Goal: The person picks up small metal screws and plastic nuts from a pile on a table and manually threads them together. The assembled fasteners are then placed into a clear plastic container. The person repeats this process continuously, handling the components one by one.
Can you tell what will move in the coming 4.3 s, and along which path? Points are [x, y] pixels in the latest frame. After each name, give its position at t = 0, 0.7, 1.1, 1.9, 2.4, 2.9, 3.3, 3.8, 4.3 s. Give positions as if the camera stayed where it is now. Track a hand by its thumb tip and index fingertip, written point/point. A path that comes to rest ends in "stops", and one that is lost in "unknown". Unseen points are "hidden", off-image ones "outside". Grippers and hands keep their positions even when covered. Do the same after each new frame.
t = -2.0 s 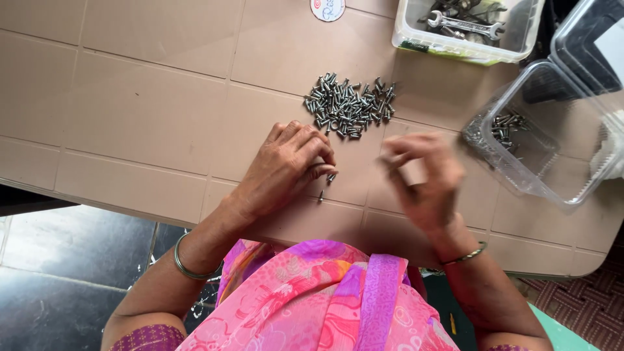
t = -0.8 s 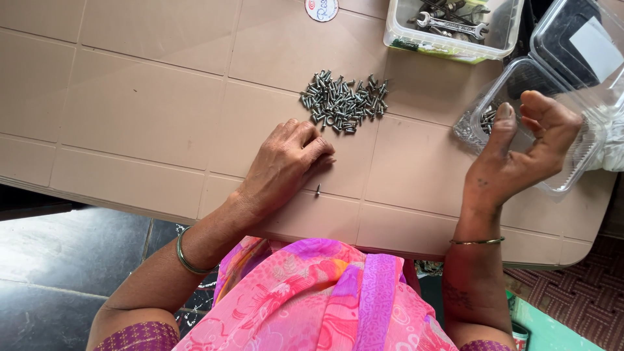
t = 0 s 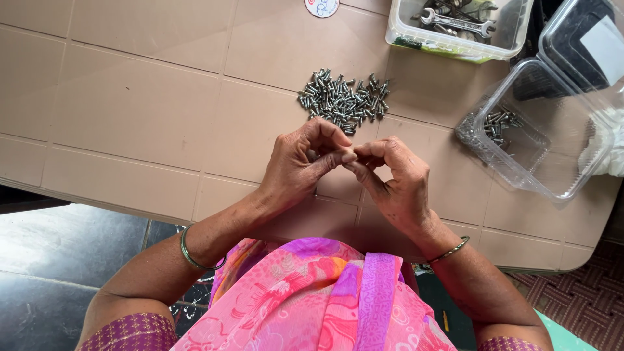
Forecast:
small metal screw: [315, 193] [315, 193] [315, 193] [321, 184] [370, 148] hidden hidden hidden hidden
left hand: [349, 153]/[345, 145] [321, 138]/[320, 131] [346, 121]/[338, 112] [324, 194]/[324, 186] [364, 146]/[359, 138] [345, 143]/[348, 121] [353, 127]/[348, 106] [355, 151]/[351, 135] [358, 127]/[345, 119]
right hand: [352, 163]/[362, 150] [499, 117]/[510, 120] [364, 149]/[372, 132] [543, 119]/[557, 110] [364, 154]/[373, 134] [362, 152]/[368, 139] [370, 135]/[376, 125] [385, 111]/[393, 106] [358, 138]/[365, 118]

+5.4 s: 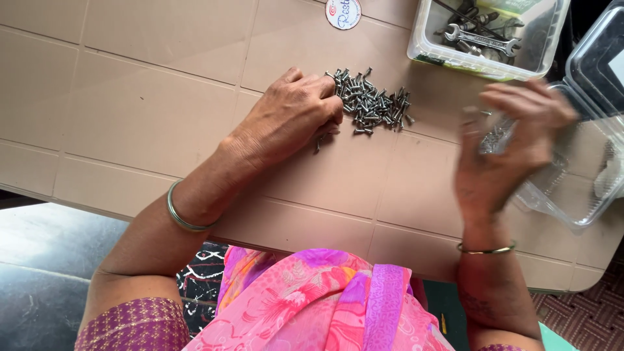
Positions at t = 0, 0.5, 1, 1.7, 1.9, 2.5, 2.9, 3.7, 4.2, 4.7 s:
left hand: [333, 121]/[329, 121] [368, 130]/[352, 121] [377, 138]/[367, 130] [382, 141]/[374, 134] [385, 144]/[377, 135] [385, 145]/[377, 136] [383, 144]/[377, 136] [388, 142]/[381, 133] [388, 133]/[379, 127] [381, 119]/[369, 113]
right hand: [471, 106]/[483, 100] [366, 144]/[372, 123] [434, 118]/[445, 117] [492, 117]/[493, 112] [494, 123]/[487, 119] [471, 111]/[478, 111] [575, 113]/[572, 107] [479, 126]/[481, 110] [476, 124]/[471, 114] [466, 125]/[463, 121]

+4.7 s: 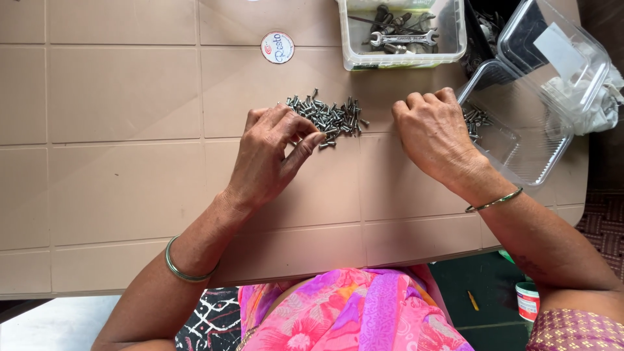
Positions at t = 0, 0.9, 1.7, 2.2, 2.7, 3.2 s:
small metal screw: hidden hidden [315, 159] [363, 128] [413, 96] [413, 96]
left hand: [322, 138]/[311, 135] [308, 155]/[301, 149] [324, 162]/[308, 150] [312, 153]/[302, 143] [306, 149]/[294, 138] [327, 164]/[317, 155]
right hand: [411, 122]/[408, 119] [464, 113]/[464, 108] [322, 168]/[324, 154] [451, 88]/[455, 87] [443, 93]/[445, 91] [328, 170]/[331, 156]

